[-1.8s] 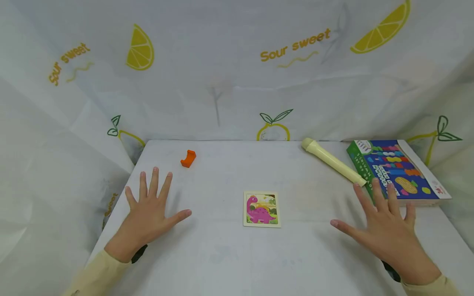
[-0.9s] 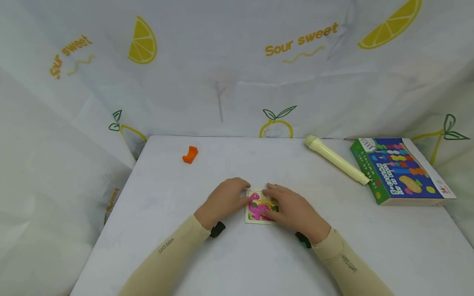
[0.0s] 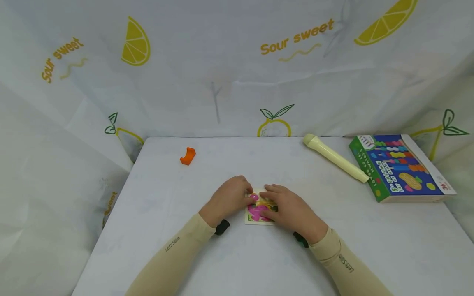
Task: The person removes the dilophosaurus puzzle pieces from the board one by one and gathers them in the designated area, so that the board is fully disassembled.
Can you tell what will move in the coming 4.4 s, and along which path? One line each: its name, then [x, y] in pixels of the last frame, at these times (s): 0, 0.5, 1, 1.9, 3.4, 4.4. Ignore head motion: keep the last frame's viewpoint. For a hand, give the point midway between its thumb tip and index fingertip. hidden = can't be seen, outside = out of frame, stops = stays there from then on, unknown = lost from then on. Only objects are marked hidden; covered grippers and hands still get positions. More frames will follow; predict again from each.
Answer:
puzzle piece with pink dinosaur head: [253, 197] [254, 197] [253, 196] [218, 190] [191, 188] [191, 187]
left hand: [259, 199] [259, 199] [259, 196] [225, 186] [191, 183] [266, 198]

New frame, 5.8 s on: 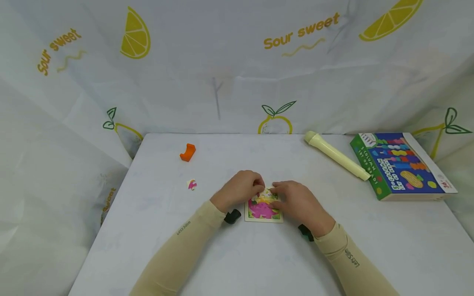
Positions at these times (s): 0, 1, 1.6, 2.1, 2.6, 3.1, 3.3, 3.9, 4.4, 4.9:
pale cream puzzle piece: [264, 193] [263, 192] [259, 188] [211, 179] [205, 177] stops
left hand: [269, 191] [268, 190] [262, 185] [215, 176] [207, 174] [207, 174] [207, 174] [244, 183] [277, 192] [279, 195]

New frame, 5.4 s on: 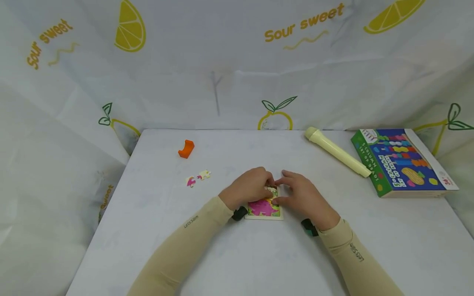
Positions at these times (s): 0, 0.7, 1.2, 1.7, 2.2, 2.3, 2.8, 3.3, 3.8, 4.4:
corner puzzle piece with green foliage: [273, 192] [273, 191] [272, 190] [225, 173] [218, 173] stops
left hand: [278, 192] [279, 188] [275, 184] [229, 169] [222, 167] [222, 167] [222, 165] [253, 189] [256, 200] [256, 202]

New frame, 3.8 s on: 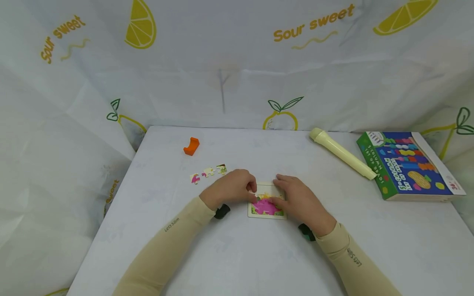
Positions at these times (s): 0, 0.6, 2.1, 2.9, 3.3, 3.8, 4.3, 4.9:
pink and green puzzle piece: [257, 199] [258, 199] [254, 195] [200, 193] stops
left hand: [261, 199] [260, 201] [255, 192] [201, 191] [202, 186] [240, 181] [273, 197] [273, 200]

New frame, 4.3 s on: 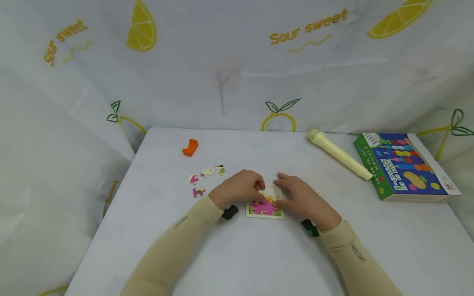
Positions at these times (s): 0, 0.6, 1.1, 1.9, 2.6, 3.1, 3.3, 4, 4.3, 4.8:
pink and yellow puzzle piece: [267, 200] [267, 200] [267, 199] [265, 199] [224, 185] [209, 187] stops
left hand: [270, 197] [270, 200] [271, 196] [271, 194] [229, 179] [213, 181] [214, 179] [214, 180] [213, 179] [236, 185]

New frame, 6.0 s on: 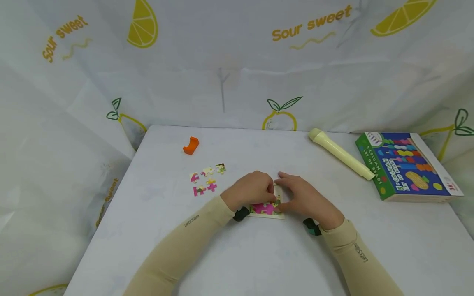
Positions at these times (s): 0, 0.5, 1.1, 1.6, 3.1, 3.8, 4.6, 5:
yellow and green puzzle piece: [276, 201] [276, 201] [276, 200] [276, 200] [225, 179] stops
left hand: [279, 201] [278, 200] [279, 198] [279, 198] [229, 176] [229, 175] [260, 204] [261, 207]

